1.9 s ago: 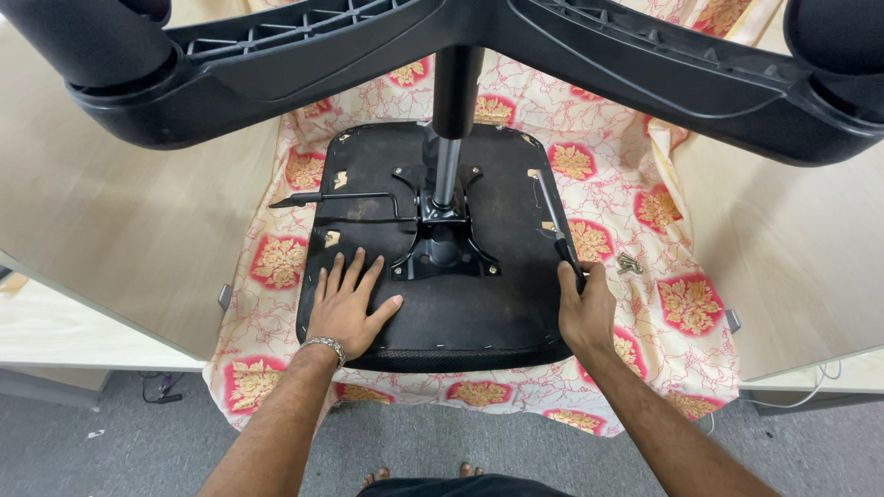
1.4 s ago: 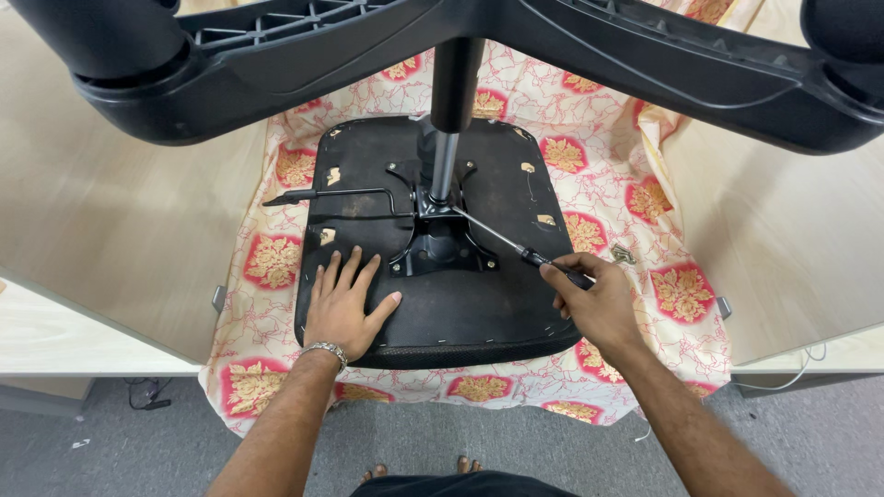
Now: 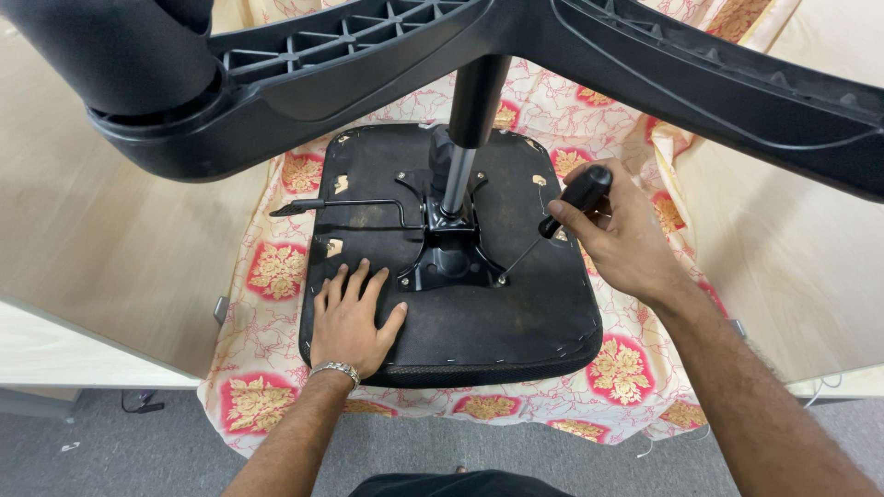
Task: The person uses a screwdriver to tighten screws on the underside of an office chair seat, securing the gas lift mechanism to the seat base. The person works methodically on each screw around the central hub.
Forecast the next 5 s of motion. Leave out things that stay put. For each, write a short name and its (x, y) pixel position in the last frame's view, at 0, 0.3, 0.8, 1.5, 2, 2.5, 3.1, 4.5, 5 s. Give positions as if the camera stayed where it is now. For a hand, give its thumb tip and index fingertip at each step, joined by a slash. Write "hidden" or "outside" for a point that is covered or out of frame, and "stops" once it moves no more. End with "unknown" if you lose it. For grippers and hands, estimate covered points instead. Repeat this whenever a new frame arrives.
black-handled screwdriver: (548, 228) (541, 225) (543, 220) (541, 220) (539, 215) (546, 211) (549, 215) (529, 218) (524, 217)
left hand: (402, 307)/(382, 267) (402, 307)/(382, 267) (402, 306)/(381, 267) (401, 302)/(382, 265) (415, 241)/(390, 221) (469, 149)/(459, 118) (468, 152)/(452, 136) (490, 127)/(460, 110) (465, 150)/(439, 112)
right hand: (552, 206)/(572, 189) (547, 208)/(558, 195) (544, 205)/(547, 196) (554, 220)/(546, 194) (544, 206)/(549, 180) (533, 189)/(549, 179) (555, 206)/(546, 188) (517, 200)/(518, 194) (522, 189)/(540, 169)

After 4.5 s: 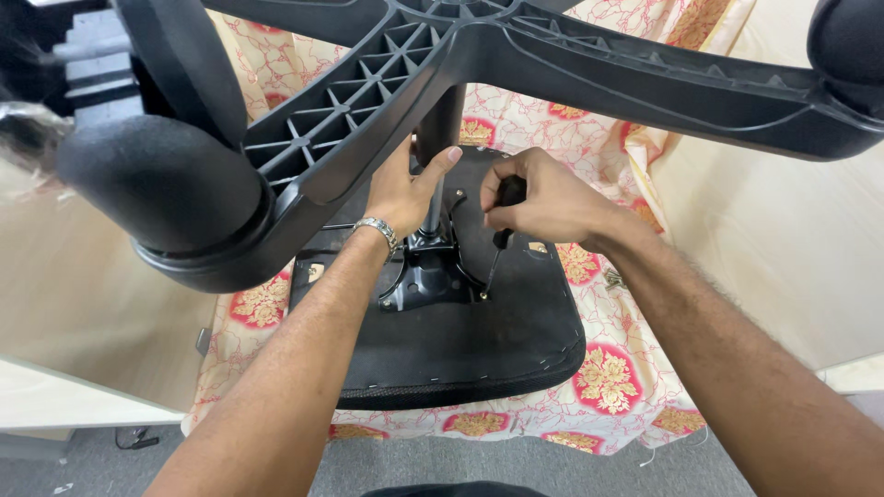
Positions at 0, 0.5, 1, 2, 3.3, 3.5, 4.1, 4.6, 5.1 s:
black-handled screwdriver: (501, 239) (497, 238) (500, 239) (492, 237) (499, 234) (496, 234) (518, 229) (503, 230) (504, 236)
left hand: (458, 153)/(431, 137) (437, 177)/(410, 141) (382, 326)/(355, 288) (380, 327)/(355, 291) (381, 326)/(356, 290) (379, 323)/(363, 296) (447, 325)/(414, 265) (425, 343)/(373, 277) (419, 347)/(380, 278)
right hand: (489, 222)/(490, 217) (493, 212)/(510, 191) (489, 183)/(496, 189) (489, 191)/(506, 172) (502, 189)/(495, 179) (499, 197)/(496, 180) (519, 169)/(525, 159) (529, 167)/(502, 165) (503, 169)/(522, 167)

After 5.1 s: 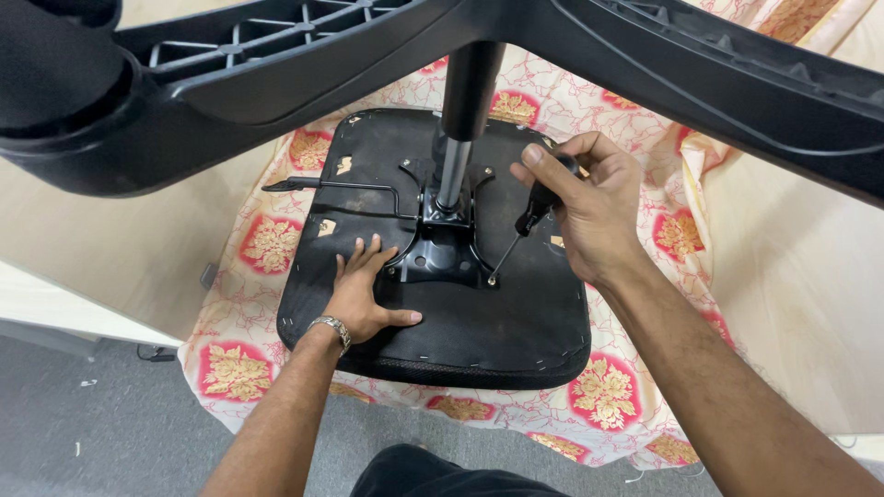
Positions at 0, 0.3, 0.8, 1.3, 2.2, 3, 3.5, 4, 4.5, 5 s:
black-handled screwdriver: (525, 225) (527, 215) (527, 214) (527, 212) (524, 217) (544, 222) (517, 223) (534, 225) (522, 222) (520, 223)
right hand: (537, 151)/(559, 153) (570, 135)/(549, 132) (557, 143)/(552, 132) (594, 126)/(553, 128) (574, 126)/(545, 148) (597, 142)/(585, 140) (517, 159)/(537, 157) (542, 149)/(555, 146) (532, 166)/(525, 147) (523, 173)/(560, 127)

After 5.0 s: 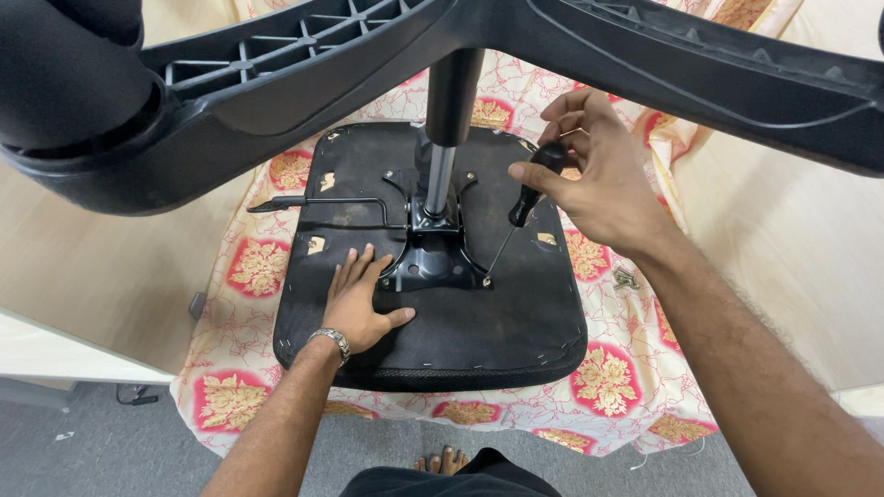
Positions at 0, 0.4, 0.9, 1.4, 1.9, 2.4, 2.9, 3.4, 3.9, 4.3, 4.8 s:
black-handled screwdriver: (518, 217) (531, 223) (520, 213) (520, 209) (510, 209) (511, 212) (521, 207) (530, 222) (523, 217) (537, 214) (537, 207)
small metal screw: (486, 282) (486, 282) (485, 282) (489, 277) (491, 280) (498, 276) (497, 275) (500, 275) (503, 275) (508, 275) (520, 271)
left hand: (412, 316)/(389, 256) (412, 317)/(387, 256) (413, 318)/(388, 258) (436, 266)/(401, 226) (545, 161)/(537, 135) (574, 135)/(560, 161) (594, 169)/(555, 170) (586, 173)/(563, 181) (576, 134)/(568, 169) (596, 153)/(556, 160) (570, 120)/(584, 161)
right hand: (518, 169)/(548, 123) (563, 141)/(543, 147) (527, 145)/(561, 117) (543, 155)/(527, 105) (530, 271)/(555, 194) (528, 328)/(559, 269) stops

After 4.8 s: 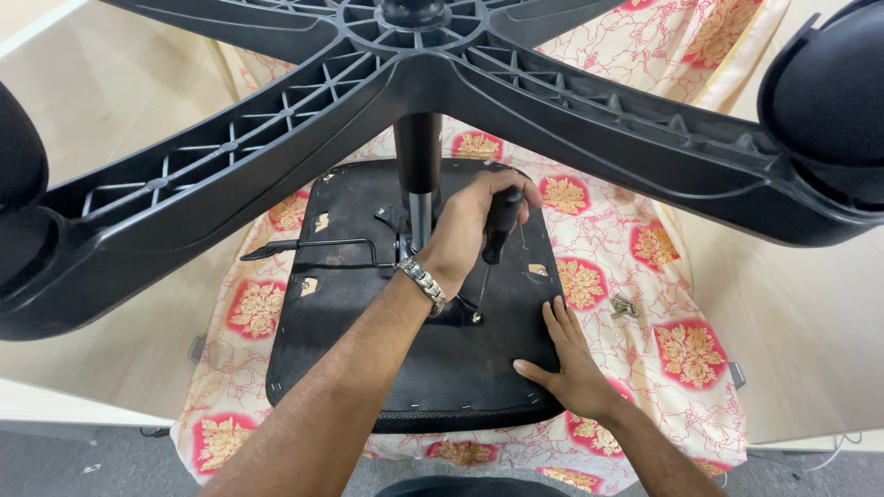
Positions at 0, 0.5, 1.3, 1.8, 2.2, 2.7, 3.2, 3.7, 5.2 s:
black-handled screwdriver: (492, 253) (494, 261) (491, 262) (484, 264) (478, 254) (492, 255) (472, 253) (489, 254) (473, 249)
left hand: (517, 169)/(537, 206) (558, 212)/(514, 209) (547, 218)/(502, 219) (513, 194)/(519, 234) (539, 198)/(513, 221) (526, 192)/(528, 208) (537, 200)/(512, 235) (543, 218)/(492, 221) (533, 201)/(487, 202)

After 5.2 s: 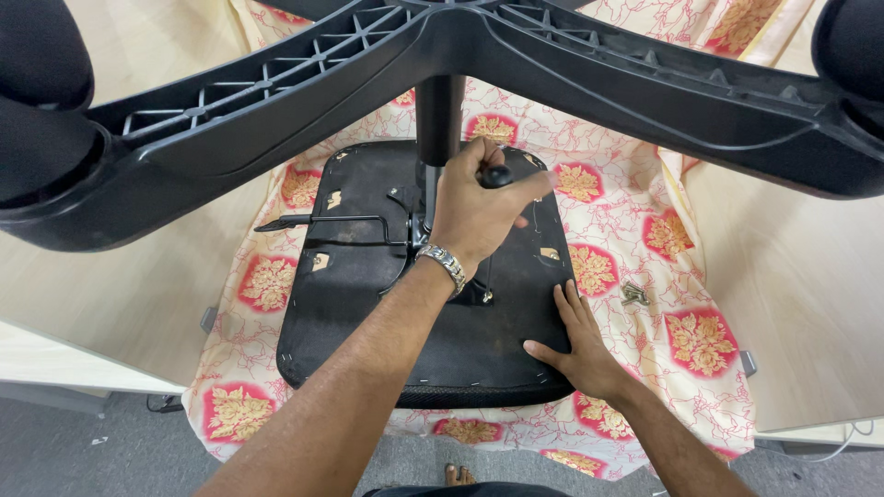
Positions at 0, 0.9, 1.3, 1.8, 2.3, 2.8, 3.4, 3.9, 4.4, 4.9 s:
black-handled screwdriver: (493, 225) (486, 227) (505, 228) (537, 240) (542, 230) (521, 237) (531, 240) (538, 245) (583, 265) (585, 312)
left hand: (555, 177)/(509, 179) (529, 169)/(511, 185) (555, 178)/(534, 190) (617, 237)/(533, 209) (414, 324)/(368, 271) (410, 363)/(347, 285) unknown
right hand: (525, 346)/(561, 287) (526, 346)/(562, 286) (527, 347)/(562, 287) (525, 249)/(534, 226) (549, 222)/(561, 185) (495, 180)/(532, 199) (544, 220)/(529, 191) (538, 224)/(548, 210) (623, 279)/(612, 258) (638, 320)/(620, 329)

